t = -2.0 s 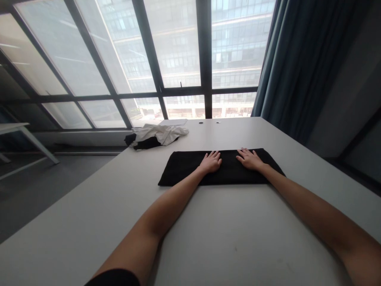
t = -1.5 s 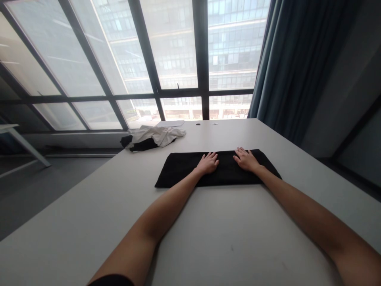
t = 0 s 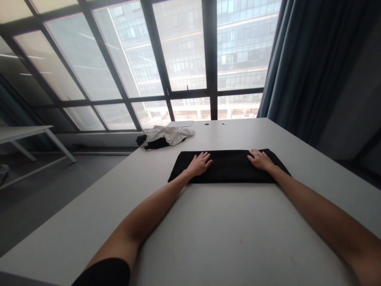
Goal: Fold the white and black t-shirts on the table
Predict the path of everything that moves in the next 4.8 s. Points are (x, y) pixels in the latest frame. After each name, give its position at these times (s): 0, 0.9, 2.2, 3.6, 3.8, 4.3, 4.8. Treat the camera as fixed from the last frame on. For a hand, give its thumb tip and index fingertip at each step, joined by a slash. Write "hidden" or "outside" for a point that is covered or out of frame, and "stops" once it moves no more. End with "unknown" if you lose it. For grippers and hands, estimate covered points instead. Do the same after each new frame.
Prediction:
left hand: (211, 160)/(210, 154) (184, 151)/(181, 154) (226, 155)/(223, 150) (228, 159)/(226, 153) (229, 159)/(227, 152) (235, 157)/(230, 152) (234, 157)/(230, 152)

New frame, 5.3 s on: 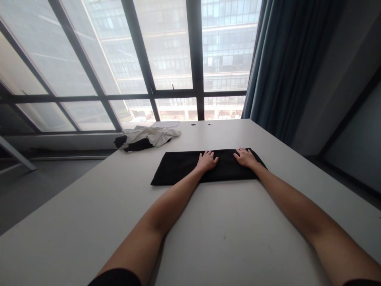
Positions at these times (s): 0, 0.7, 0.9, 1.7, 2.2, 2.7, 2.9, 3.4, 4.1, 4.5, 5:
right hand: (234, 154)/(236, 150) (230, 153)/(229, 146) (220, 160)/(219, 153) (230, 152)/(227, 144) (225, 158)/(225, 153) stops

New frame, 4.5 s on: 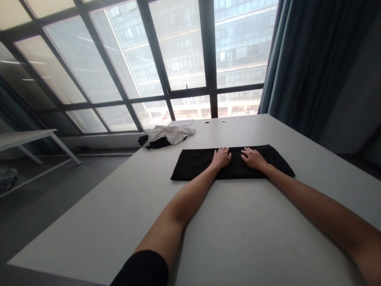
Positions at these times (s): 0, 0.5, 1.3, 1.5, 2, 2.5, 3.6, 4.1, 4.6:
left hand: (231, 153)/(230, 148) (233, 155)/(231, 150) (233, 157)/(230, 151) (217, 158)/(216, 151) (205, 154)/(201, 148) (235, 153)/(229, 148) (235, 154)/(232, 149) (244, 144)/(245, 141) (242, 151)/(240, 146)
right hand: (241, 156)/(240, 151) (241, 155)/(240, 151) (241, 155)/(240, 151) (241, 155)/(240, 151) (241, 155)/(240, 151) (241, 155)/(240, 151) (271, 151)/(275, 153) (259, 141)/(256, 138) (252, 145)/(248, 143)

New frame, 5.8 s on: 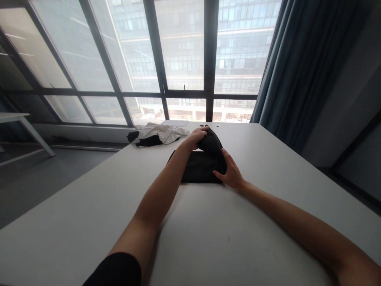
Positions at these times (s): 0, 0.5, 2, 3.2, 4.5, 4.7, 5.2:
folded black t-shirt: (204, 161) (194, 161) (190, 166) stops
left hand: (209, 135)/(211, 128) (183, 143)/(188, 134) (172, 161)/(177, 150) (192, 162)/(192, 155) unknown
right hand: (217, 169)/(223, 148) (218, 177)/(213, 160) (216, 181)/(206, 172) (211, 175)/(205, 168) (198, 155)/(202, 151) (205, 153)/(209, 150) (197, 157)/(198, 152)

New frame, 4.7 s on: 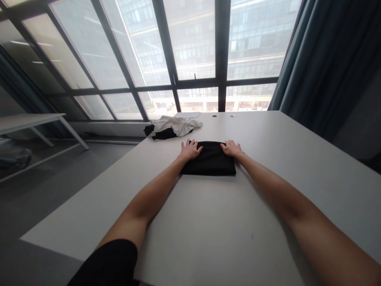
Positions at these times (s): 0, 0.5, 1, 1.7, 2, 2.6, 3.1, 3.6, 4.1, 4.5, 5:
folded black t-shirt: (209, 159) (209, 159) (209, 159) (207, 157) (206, 156) (255, 147) (289, 143) (308, 144) (309, 147) stops
left hand: (203, 147)/(200, 141) (211, 151)/(213, 144) (204, 148)/(204, 142) (193, 155)/(183, 155) (192, 151)/(188, 150) (243, 141)/(240, 135) (276, 140)/(269, 132) (297, 141)/(287, 133) (305, 157)/(305, 150) (267, 159)/(270, 156) (235, 152)/(236, 149)
right hand: (221, 144)/(225, 142) (213, 149)/(213, 144) (212, 162)/(211, 155) (225, 157)/(228, 158) (226, 157)/(227, 153) (281, 143)/(280, 138) (318, 144)/(322, 141) (352, 146)/(358, 145) (324, 135)/(323, 130) (278, 141)/(277, 143) (263, 136)/(267, 131)

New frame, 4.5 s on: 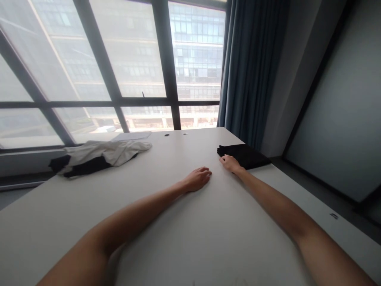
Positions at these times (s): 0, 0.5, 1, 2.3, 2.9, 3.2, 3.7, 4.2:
white t-shirt: (110, 153) (110, 153) (110, 153) (110, 153) (110, 153) (111, 155) (121, 170) (138, 171)
left hand: (210, 178)/(213, 174) (181, 177)/(183, 173) (176, 177)/(178, 170) (124, 170)/(119, 166) (124, 171)/(117, 162) (128, 167)/(128, 161) (166, 171)/(169, 167) (147, 170)/(144, 162)
right hand: (219, 158)/(219, 159) (208, 154)/(212, 149) (180, 171)/(182, 168) stops

